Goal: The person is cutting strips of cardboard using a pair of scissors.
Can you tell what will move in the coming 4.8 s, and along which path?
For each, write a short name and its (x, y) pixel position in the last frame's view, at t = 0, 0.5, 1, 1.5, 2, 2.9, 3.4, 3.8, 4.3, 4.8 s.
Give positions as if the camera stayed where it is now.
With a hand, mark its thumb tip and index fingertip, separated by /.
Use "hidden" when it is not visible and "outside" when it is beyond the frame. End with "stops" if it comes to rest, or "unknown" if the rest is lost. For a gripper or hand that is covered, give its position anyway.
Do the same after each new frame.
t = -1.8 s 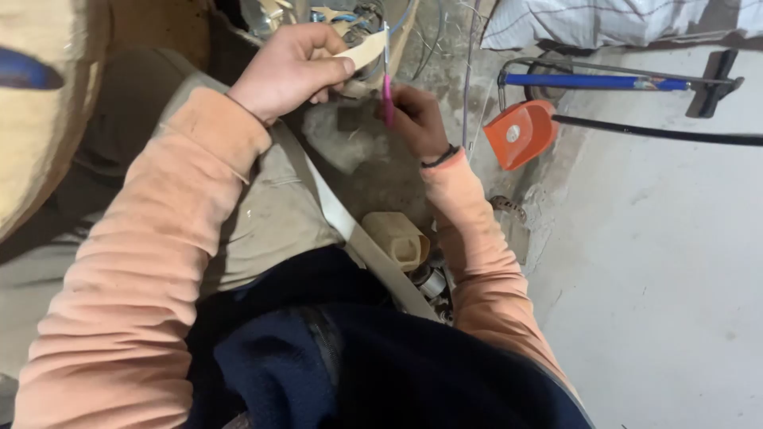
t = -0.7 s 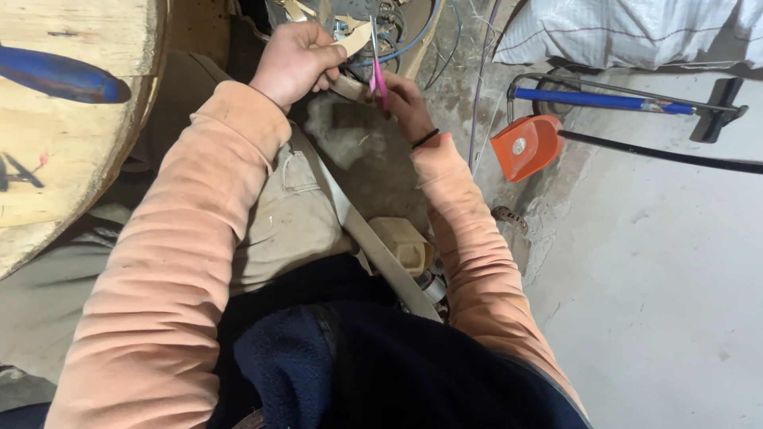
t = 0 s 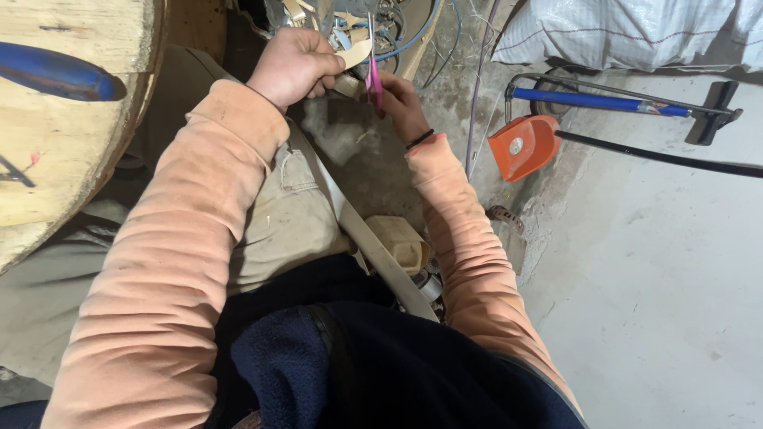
pink-handled scissors: (373, 64) (396, 61) (309, 159) (263, 206) (266, 204) (272, 196) (303, 211) (314, 209) (291, 218) (240, 223)
cardboard strip with rounded ends: (352, 55) (312, 99) outside outside outside outside outside hidden hidden hidden
cardboard strip with pen outline: hidden hidden outside outside outside outside (101, 325) (182, 255) (193, 245) (160, 254)
left hand: (340, 61)/(334, 69) (299, 108)/(296, 106) outside outside outside outside (89, 323)/(58, 337) (139, 294)/(123, 305) (199, 268)/(174, 262) (173, 270)/(174, 263)
right hand: (376, 90)/(365, 87) (390, 86)/(380, 85) (315, 186)/(315, 190) (273, 231)/(267, 228) (280, 225)/(277, 215) (283, 218)/(277, 209) (274, 251)/(241, 176) (263, 245)/(251, 159) (242, 248)/(221, 170) (225, 258)/(200, 224)

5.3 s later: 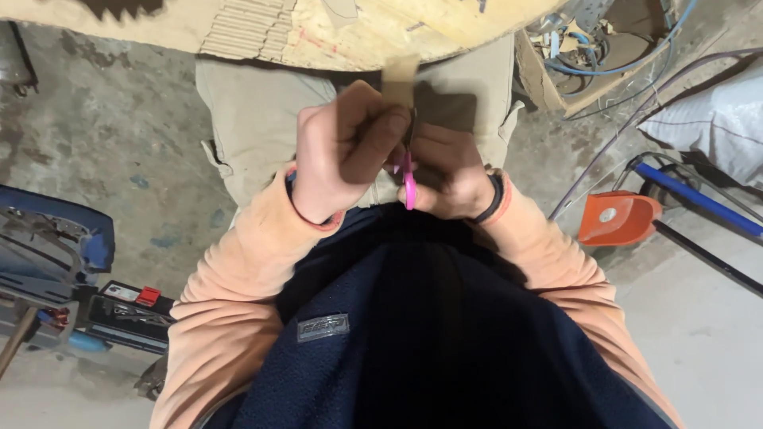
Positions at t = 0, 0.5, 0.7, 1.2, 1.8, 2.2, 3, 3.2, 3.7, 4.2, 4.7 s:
pink-handled scissors: (408, 160) (421, 146) (414, 150) (412, 154) stops
cardboard strip with pen outline: (398, 100) (407, 101) (384, 87) (380, 84) (378, 81) (376, 81) (377, 85) (375, 85) (377, 87) (384, 91) (384, 88)
right hand: (397, 195)/(400, 163) (412, 189)/(407, 156) (404, 190)/(401, 156) (403, 191)/(401, 165) (404, 187)/(405, 170) (403, 182)/(406, 167) (407, 197)/(403, 168) (407, 199)/(398, 168) (405, 201)/(396, 168) (403, 193)/(401, 168) (412, 200)/(406, 166)

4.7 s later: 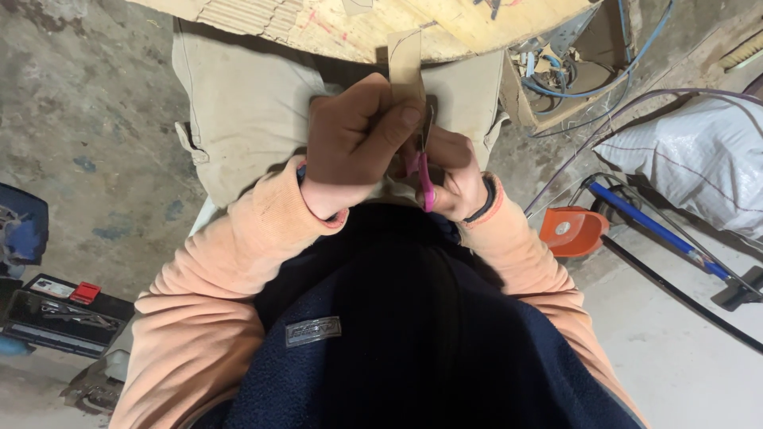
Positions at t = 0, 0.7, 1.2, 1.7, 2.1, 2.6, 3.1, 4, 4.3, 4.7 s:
pink-handled scissors: (423, 155) (424, 153) (609, 119) (585, 88) (466, 156) (463, 160) (462, 161) (463, 156) (466, 153) (469, 154)
cardboard strip with pen outline: (407, 81) (412, 83) (534, 105) (495, 105) (473, 106) stops
left hand: (414, 110)/(414, 115) (421, 113)/(409, 126) (529, 138)/(524, 150) (476, 122)/(490, 123) (452, 130)/(462, 127) (452, 134)/(451, 133) (451, 134)/(451, 132) (456, 132)/(452, 138) (460, 134)/(452, 143) (461, 137)/(457, 156)
right hand: (422, 199)/(409, 165) (413, 190)/(412, 171) (595, 131)/(573, 123) (572, 117)/(544, 116) (466, 198)/(468, 172) (466, 206)/(448, 169) (468, 206)/(448, 175) (466, 200)/(446, 172) (473, 200)/(448, 174) (478, 201)/(447, 179)

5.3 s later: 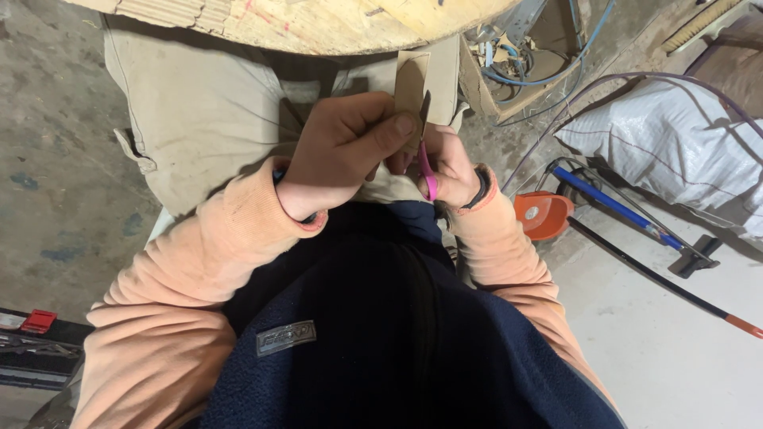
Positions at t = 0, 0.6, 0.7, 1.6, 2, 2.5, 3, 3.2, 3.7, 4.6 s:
pink-handled scissors: (422, 141) (421, 144) (422, 144) (416, 153) (442, 144) (535, 144) (536, 115) (510, 129) (492, 140) (463, 149)
cardboard strip with pen outline: (409, 98) (409, 101) (408, 101) (410, 108) (440, 119) (571, 125) (564, 98) (549, 97) (510, 109) (496, 124)
left hand: (409, 123)/(407, 148) (408, 124)/(412, 149) (410, 125)/(417, 146) (397, 123)/(393, 137) (436, 104)/(414, 125) (581, 110)/(547, 121) (570, 81)/(561, 91) (551, 80)/(545, 87) (512, 92)/(491, 113) (499, 109)/(472, 123)
right hand: (426, 190)/(405, 170) (418, 187)/(403, 172) (415, 186)/(403, 172) (399, 183)/(389, 152) (411, 172)/(406, 134) (518, 165)/(500, 146) (519, 136)/(507, 133) (502, 149)/(487, 128) (471, 164)/(441, 138) (448, 175)/(427, 153)

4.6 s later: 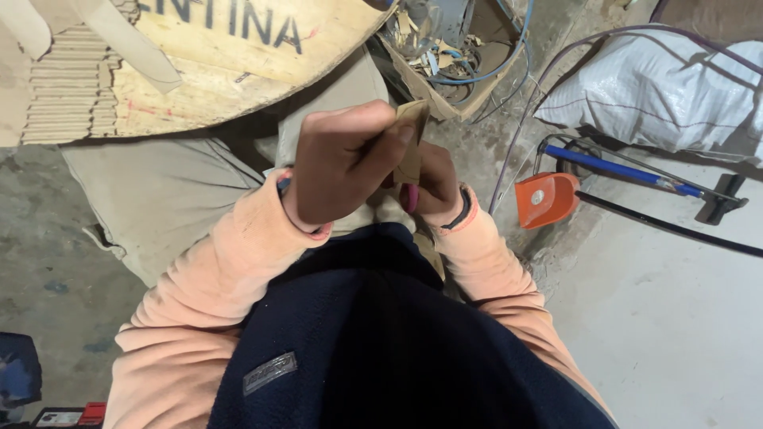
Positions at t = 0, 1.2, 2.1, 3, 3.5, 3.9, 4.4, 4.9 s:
pink-handled scissors: (414, 161) (503, 78) (488, 83) (392, 123) (394, 124) stops
cardboard strip with pen outline: (409, 141) (528, 44) (417, 85) (353, 68) (357, 69) (356, 72) (350, 69) (348, 67)
left hand: (405, 128)/(389, 145) (539, 28)/(518, 50) (409, 99)/(410, 78) (376, 68)/(373, 76) (382, 71)/(378, 76) (381, 75)/(379, 76) (375, 76)/(370, 72) (373, 82)/(367, 76)
right hand: (402, 190)/(387, 172) (496, 93)/(481, 84) (441, 89)/(482, 32) (375, 156)/(373, 136) (376, 153)/(370, 130) (378, 153)/(370, 136) (377, 156)/(371, 141) (378, 158)/(374, 145)

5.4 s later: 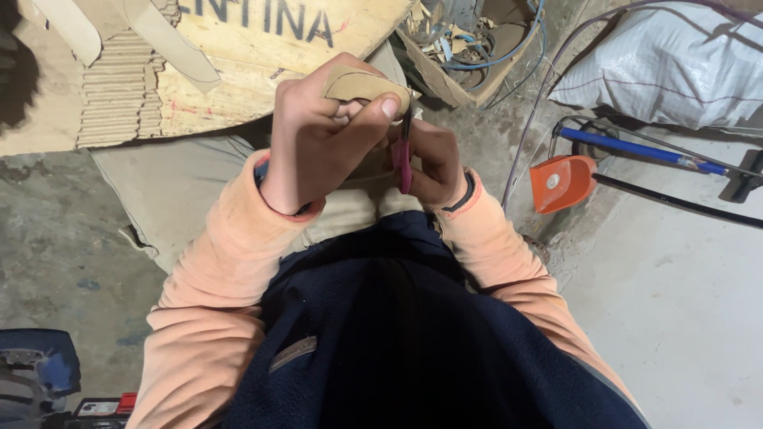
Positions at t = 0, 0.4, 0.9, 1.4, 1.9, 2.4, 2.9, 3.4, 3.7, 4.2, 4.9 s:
pink-handled scissors: (404, 141) (398, 147) (397, 150) (397, 147) (396, 154) (395, 160) (393, 160) (399, 161) (399, 159) stops
cardboard strip with pen outline: (367, 87) (356, 90) (357, 92) (355, 94) (344, 99) (340, 108) (342, 109) (353, 117) (352, 117) (351, 117) (363, 116)
left hand: (389, 98)/(382, 95) (376, 107)/(370, 105) (372, 114)/(364, 115) (370, 123)/(363, 113) (354, 130)/(339, 126) (347, 138)/(340, 135) (349, 142)/(340, 139) (361, 149)/(353, 143) (359, 150)/(351, 143) (361, 152)/(353, 145) (359, 126)/(345, 129)
right hand: (396, 172)/(385, 150) (390, 176)/(395, 168) (386, 179)/(393, 171) (389, 181)/(394, 172) (388, 185)/(394, 172) (393, 198)/(389, 172) (389, 188)/(391, 175) (381, 194)/(388, 173) (389, 193)/(391, 174) (385, 187)/(388, 172) (382, 185)/(386, 168)

